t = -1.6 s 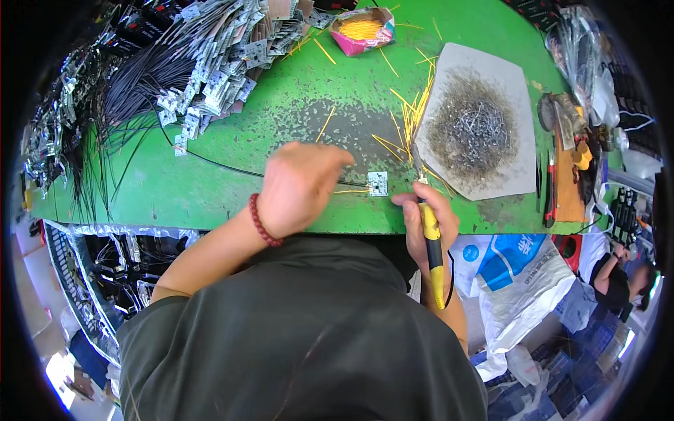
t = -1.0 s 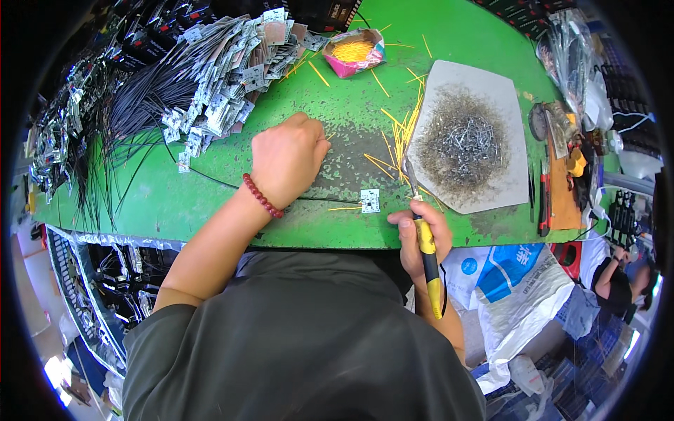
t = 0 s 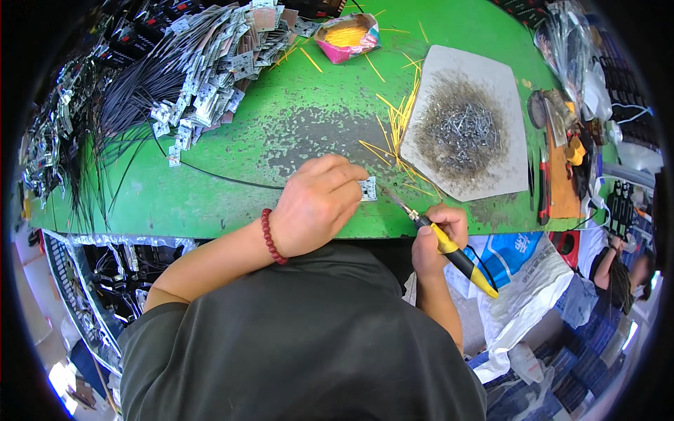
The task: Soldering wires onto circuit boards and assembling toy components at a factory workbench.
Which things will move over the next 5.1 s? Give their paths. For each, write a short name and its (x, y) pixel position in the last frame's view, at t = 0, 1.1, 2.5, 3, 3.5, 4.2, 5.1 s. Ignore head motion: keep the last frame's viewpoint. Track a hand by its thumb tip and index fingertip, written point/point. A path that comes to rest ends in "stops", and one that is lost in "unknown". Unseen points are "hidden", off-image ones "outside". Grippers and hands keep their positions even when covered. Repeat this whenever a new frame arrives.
yellow and black soldering iron: (447, 246) (438, 255) (412, 223) (398, 233) (381, 228) (388, 227) (563, 199)
left hand: (353, 201)/(354, 197) (348, 201)/(354, 200) (128, 99)/(128, 102) (64, 141)/(55, 131) (59, 141)/(56, 126) (62, 143)/(62, 129) (447, 121)/(438, 82)
right hand: (424, 225)/(434, 215) (406, 233)/(422, 226) (391, 190)/(395, 166) (368, 195)/(372, 185) (356, 198)/(360, 181) (364, 191)/(368, 176) (515, 111)/(576, 128)

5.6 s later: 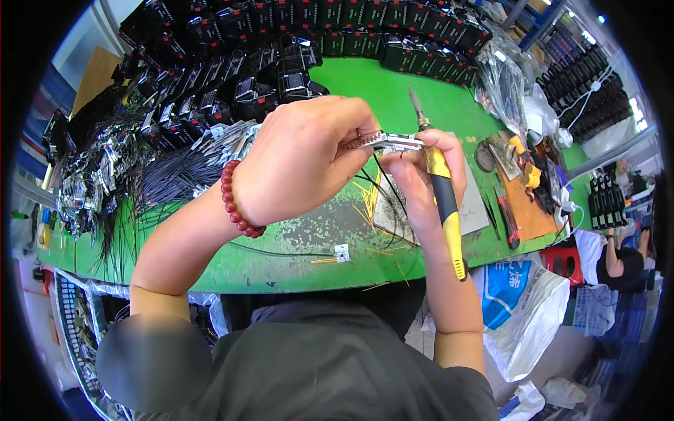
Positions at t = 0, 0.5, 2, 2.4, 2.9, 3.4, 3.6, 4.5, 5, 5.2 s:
yellow and black soldering iron: (441, 181) (399, 222) (414, 237) (416, 239) (401, 264) (399, 254) (400, 255) (389, 265) stops
silver strip component with black wires: (385, 142) (362, 169) (262, 234) (263, 231) (251, 231) (241, 231) (239, 224) (235, 222) stops
left hand: (356, 145)/(356, 135) (363, 179)/(365, 165) (408, 292)/(409, 288) (370, 233)/(376, 226) (374, 252)/(371, 246) (352, 263)/(354, 261) (350, 263)/(351, 260) (349, 260)/(349, 254) (346, 261)/(344, 258) (345, 259)/(343, 257)
right hand: (392, 163)/(420, 135) (368, 206)/(382, 192) (394, 225)/(392, 215) (395, 228)/(395, 217) (382, 252)/(382, 244) (375, 249)/(380, 233) (375, 252)/(380, 235) (364, 259)/(374, 241) stops

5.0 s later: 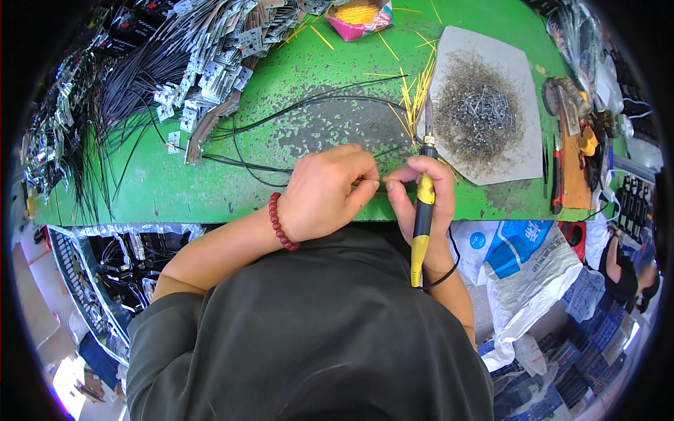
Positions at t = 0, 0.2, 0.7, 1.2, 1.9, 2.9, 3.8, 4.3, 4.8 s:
yellow and black soldering iron: (425, 197) (429, 200) (432, 208) (417, 205) (481, 213) (535, 213) (470, 221) (467, 214) (445, 207)
left hand: (370, 184)/(367, 179) (368, 181)/(367, 178) (366, 186)/(364, 183) (366, 187)/(361, 185) (361, 185)/(367, 181) (362, 183)/(363, 179) (368, 180)/(369, 175) (372, 175)/(371, 171) (380, 193)/(379, 186)
right hand: (390, 182)/(409, 159) (392, 181)/(414, 160) (391, 189)/(418, 168) (378, 185)/(397, 167) (476, 203)/(476, 169) (529, 186)/(532, 179) (451, 207)/(455, 199) (458, 211)/(459, 184) (399, 192)/(426, 171)

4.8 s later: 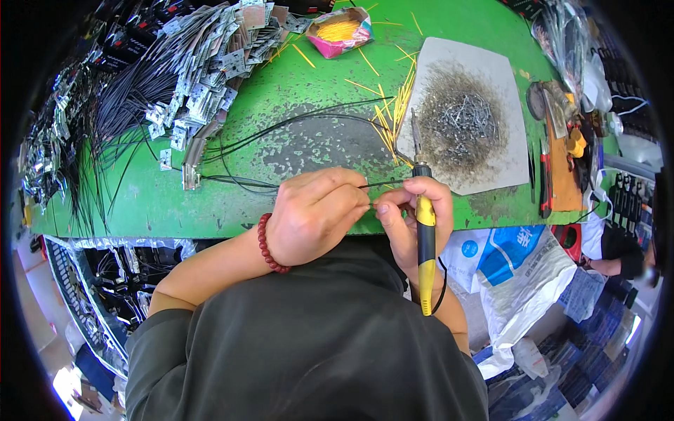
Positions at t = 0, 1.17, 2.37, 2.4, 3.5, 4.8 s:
yellow and black soldering iron: (425, 219) (459, 227) (451, 236) (450, 236) (452, 236) (412, 199)
left hand: (361, 207)/(359, 201) (355, 193)/(350, 192) (355, 190)/(351, 190) (355, 190)/(351, 190) (357, 189)/(351, 190) (361, 187)/(360, 179)
right hand: (380, 205)/(406, 184) (463, 227)/(446, 193) (426, 224)/(432, 214) (426, 224)/(433, 214) (431, 227)/(437, 214) (382, 185)/(383, 157)

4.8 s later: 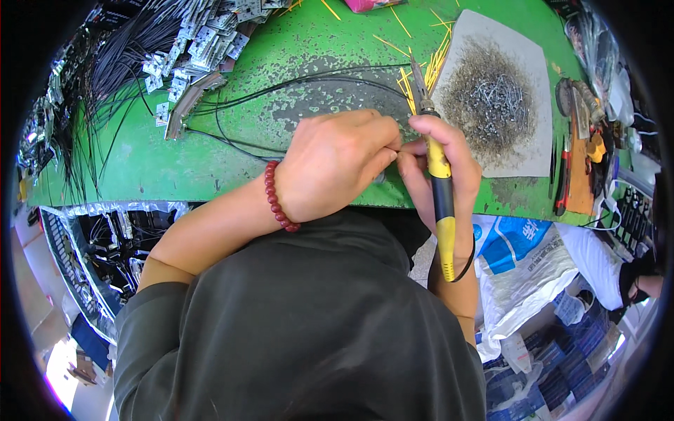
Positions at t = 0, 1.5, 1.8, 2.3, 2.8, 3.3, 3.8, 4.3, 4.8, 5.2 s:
yellow and black soldering iron: (439, 174) (471, 211) (481, 224) (470, 225) (475, 223) (468, 223) (466, 222) (475, 224) (472, 217) (477, 216)
left hand: (383, 154)/(384, 145) (369, 171)/(367, 165) (368, 167)/(366, 163) (369, 166)/(365, 162) stops
right hand: (405, 155)/(413, 123) (473, 214)/(459, 165) (464, 211)/(464, 195) (440, 214)/(448, 200) (453, 213)/(455, 197) (441, 211)/(449, 198) (438, 210)/(446, 199) (452, 209)/(458, 197) (463, 202)/(474, 184) (464, 202)/(485, 175)

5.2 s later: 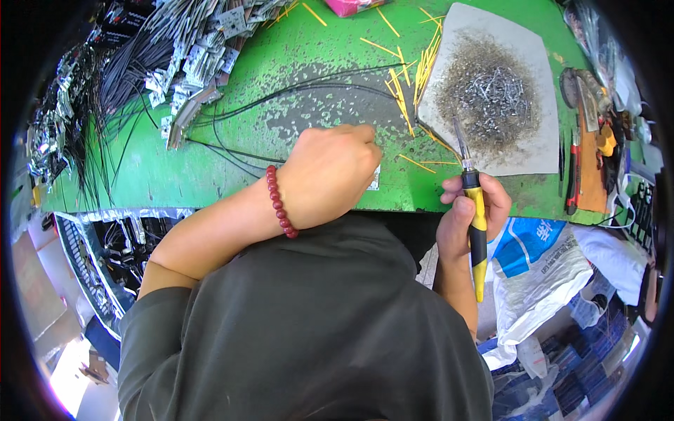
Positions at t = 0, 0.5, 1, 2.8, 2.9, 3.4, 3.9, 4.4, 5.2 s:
yellow and black soldering iron: (476, 217) (472, 207) (473, 204) (452, 214) (452, 214) (419, 204) (402, 191) (513, 220) (553, 214)
left hand: (367, 168)/(359, 163) (368, 83)/(364, 74) (367, 98)/(363, 90) (376, 164)/(371, 161) (376, 165)/(371, 162) (371, 178)/(364, 173) (372, 181)/(370, 175) (371, 171)/(370, 168) (364, 173)/(364, 169)
right hand: (460, 203)/(484, 174) (458, 194)/(478, 168) (451, 169)/(468, 146) (410, 174)/(444, 157) (410, 174)/(443, 156) (403, 200)/(391, 179) (379, 179)/(385, 159) (510, 212)/(512, 166) (545, 177)/(547, 177)

